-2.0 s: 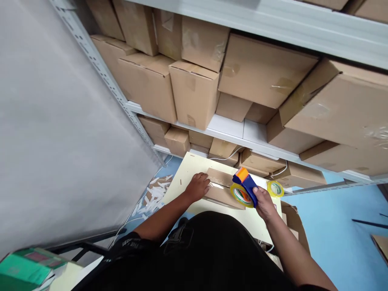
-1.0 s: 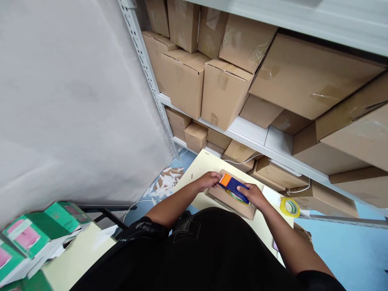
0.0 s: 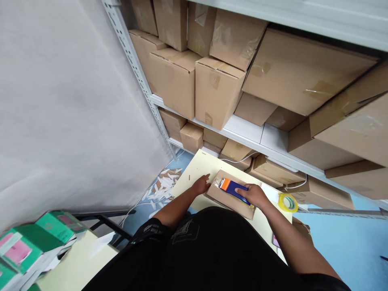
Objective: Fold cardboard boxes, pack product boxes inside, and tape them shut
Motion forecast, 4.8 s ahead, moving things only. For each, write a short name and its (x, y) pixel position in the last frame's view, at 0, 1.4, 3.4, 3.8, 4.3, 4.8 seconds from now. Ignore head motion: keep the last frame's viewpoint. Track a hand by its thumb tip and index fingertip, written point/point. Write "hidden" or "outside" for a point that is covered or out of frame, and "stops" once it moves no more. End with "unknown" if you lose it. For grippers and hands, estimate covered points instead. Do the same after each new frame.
blue and orange tape dispenser: (234, 189) (236, 190) (269, 238) (260, 227) stops
left hand: (210, 183)/(212, 177) (219, 197)/(224, 175) (218, 197)/(223, 174) (218, 185)/(216, 172) (208, 195)/(211, 187) (211, 187)/(210, 182)
right hand: (235, 190)/(242, 196) (232, 189)/(239, 191) (271, 224)/(271, 234) (251, 225)/(253, 230) (242, 221)/(244, 213) (243, 204)/(244, 205)

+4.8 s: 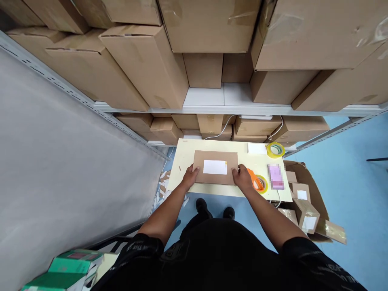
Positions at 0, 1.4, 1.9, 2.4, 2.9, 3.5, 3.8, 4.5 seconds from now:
brown cardboard box: (216, 167) (213, 165) (213, 165) (213, 165) (213, 165) (208, 165) (211, 168) (213, 159)
blue and orange tape dispenser: (257, 182) (257, 198) (255, 196) (246, 207) (234, 208) (233, 209) (241, 186) hidden
left hand: (199, 167)/(199, 164) (265, 183)/(259, 184) (250, 178)/(249, 181) (243, 173)/(244, 173) (246, 173)/(246, 172) (188, 176)/(201, 167) (204, 193)/(213, 177) (219, 186)/(219, 165)
right hand: (234, 168)/(236, 169) (261, 213)/(259, 208) (258, 199)/(256, 206) (252, 200)/(245, 204) (241, 200)/(234, 203) (241, 201)/(234, 206) (246, 178)/(238, 181) unknown

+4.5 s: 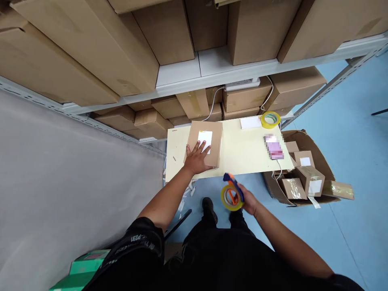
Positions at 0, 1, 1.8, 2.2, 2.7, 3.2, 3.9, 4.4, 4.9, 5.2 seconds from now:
blue and orange tape dispenser: hidden (233, 165) (241, 169) (225, 179) (229, 158) (227, 166) (224, 178) (239, 155) (225, 170) (231, 160)

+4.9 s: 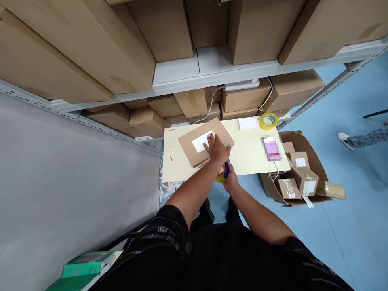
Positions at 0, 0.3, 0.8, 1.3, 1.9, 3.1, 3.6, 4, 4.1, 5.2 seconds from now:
brown cardboard box: (205, 141) (202, 142) (200, 142) (201, 139) (204, 141) (197, 155) (197, 151) (198, 148) (198, 146) (201, 143)
blue and orange tape dispenser: (223, 171) (229, 161) (230, 154) (227, 195) (214, 182) (238, 163) (233, 149) (248, 171) (246, 178) (201, 196)
left hand: (229, 146)/(216, 135) (204, 171)/(214, 150) (202, 168)/(210, 147) (218, 158)/(213, 137) (201, 166)/(212, 148) (182, 182)/(199, 164) (191, 179)/(200, 156) (199, 175)/(203, 150) (202, 174)/(204, 148) (213, 168)/(209, 144)
right hand: (228, 164)/(222, 163) (233, 152)/(227, 155) (232, 145)/(227, 150) (230, 184)/(226, 189) (219, 173)/(214, 176) (235, 153)/(233, 157) (231, 139)/(229, 145) (249, 161)/(245, 166) (247, 169)/(244, 174) (197, 187)/(200, 193)

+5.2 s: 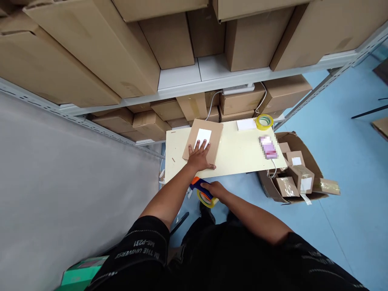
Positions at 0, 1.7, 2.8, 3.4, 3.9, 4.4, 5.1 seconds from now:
blue and orange tape dispenser: (204, 192) (246, 153) stops
left hand: (215, 166)/(210, 143) (192, 151)/(189, 151) (187, 143)/(186, 144) (182, 163)/(183, 153) (216, 127)/(219, 128) (243, 122)/(242, 121) (242, 120)/(241, 121)
right hand: (200, 184)/(203, 190) (220, 155)/(218, 166) (219, 141)/(222, 143) (226, 158)/(225, 151) (247, 143)/(246, 144) (260, 139)/(257, 140) (261, 137)/(259, 138)

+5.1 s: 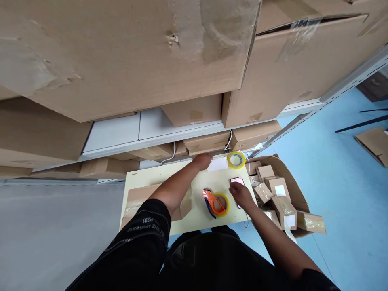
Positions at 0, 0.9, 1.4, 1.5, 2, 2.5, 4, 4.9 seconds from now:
white shipping label: (218, 163) (222, 163) (230, 162) (231, 163) (236, 167) (177, 195) (100, 257) (110, 248)
left hand: (211, 163)/(211, 165) (216, 165)/(217, 164) (219, 167)/(224, 155) (219, 168)/(224, 155) (224, 162)/(224, 159) (158, 196)/(165, 195) outside (41, 272)/(52, 269)
right hand: (230, 188)/(229, 187) (227, 165)/(226, 169) unknown

